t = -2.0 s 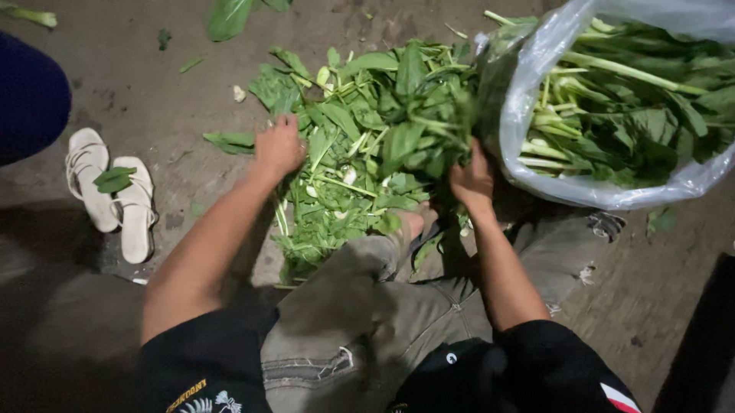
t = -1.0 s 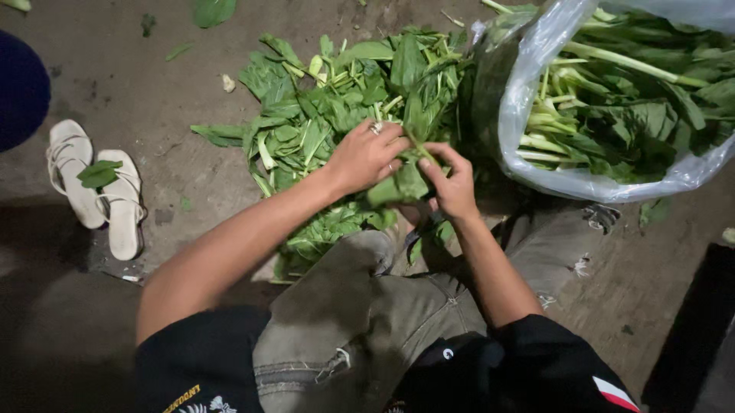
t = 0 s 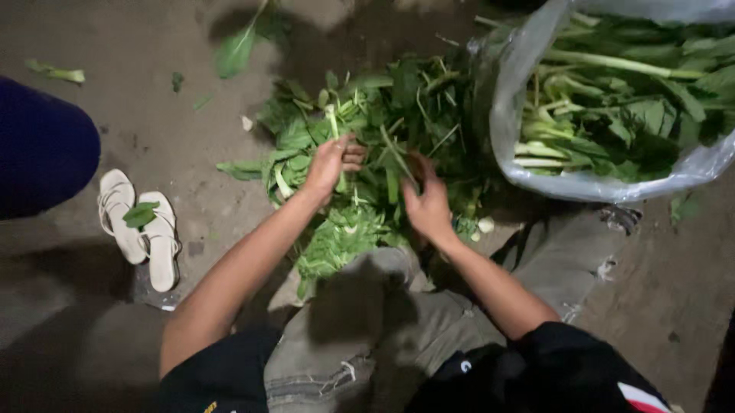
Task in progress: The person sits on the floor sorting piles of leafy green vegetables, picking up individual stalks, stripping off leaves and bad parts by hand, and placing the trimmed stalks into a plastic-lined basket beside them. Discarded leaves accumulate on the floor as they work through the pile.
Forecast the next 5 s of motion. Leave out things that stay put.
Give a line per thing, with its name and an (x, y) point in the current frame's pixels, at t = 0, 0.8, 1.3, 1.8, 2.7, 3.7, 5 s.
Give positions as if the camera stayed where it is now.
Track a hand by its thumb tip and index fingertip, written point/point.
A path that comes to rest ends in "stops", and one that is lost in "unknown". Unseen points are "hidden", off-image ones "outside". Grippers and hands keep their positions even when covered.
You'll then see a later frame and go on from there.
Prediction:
bunch of leafy green stalks: (338, 143) (347, 168) (195, 92) (235, 77) (356, 121) (391, 98) (386, 141)
left hand: (342, 136)/(357, 138) (361, 159)/(361, 164) (194, 94)/(196, 88) (252, 90)/(257, 37) (365, 135)/(364, 133) (413, 95)/(403, 93) (403, 137)/(396, 129)
right hand: (400, 182)/(406, 160) (366, 254)/(348, 228) (376, 146)/(373, 90) (368, 92)/(354, 79) (465, 187)/(470, 169) (445, 170)/(450, 159) (409, 154)/(414, 139)

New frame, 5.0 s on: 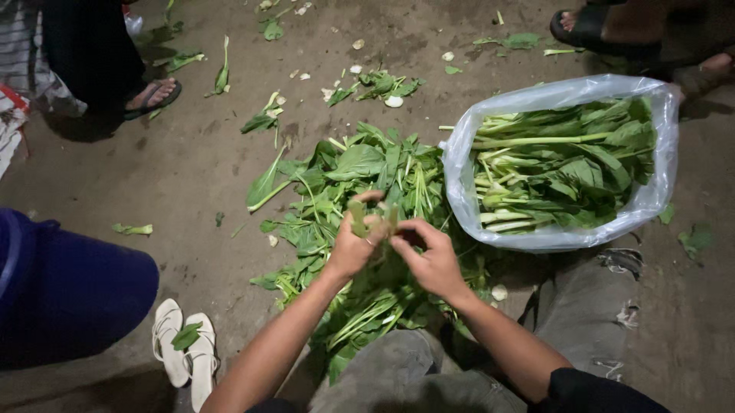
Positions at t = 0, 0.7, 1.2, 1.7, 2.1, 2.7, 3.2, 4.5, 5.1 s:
bunch of leafy green stalks: (374, 235) (340, 226) (322, 231) (348, 235) (345, 239) (310, 220) (273, 230) (350, 225) (273, 229)
left hand: (387, 229)/(382, 224) (332, 196)/(344, 210) (338, 202)/(331, 217) (359, 213)/(357, 233) (351, 212)/(360, 212) (279, 184)/(295, 206) (249, 176)/(253, 207) (373, 247)/(369, 195) (268, 189)/(267, 206)
right hand: (395, 241)/(397, 229) (367, 268)/(365, 246) (403, 264)/(407, 235) (413, 214)/(430, 198) (401, 237)/(408, 214) (401, 280)/(401, 266) (373, 320)/(363, 304) (399, 258)/(389, 236) (408, 273)/(398, 262)

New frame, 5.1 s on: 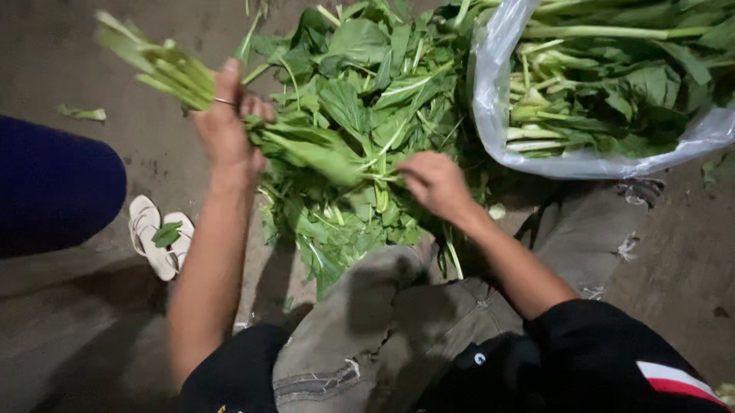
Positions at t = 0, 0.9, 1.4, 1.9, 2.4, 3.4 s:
bunch of leafy green stalks: (247, 124) (371, 137) (296, 102) (247, 100) (293, 103) (260, 125)
thin leafy green stalk: hidden hidden hidden (397, 168) (428, 175) hidden
left hand: (235, 67)/(236, 91) (400, 163)/(393, 128) (281, 81)/(286, 74) (211, 66)/(224, 66) (269, 54)/(293, 67) (201, 76)/(207, 82)
right hand: (405, 183)/(395, 171) (402, 128)/(406, 115) (417, 133)/(416, 121) (413, 193)/(417, 176) (450, 165)/(453, 154) (453, 197)/(452, 188)

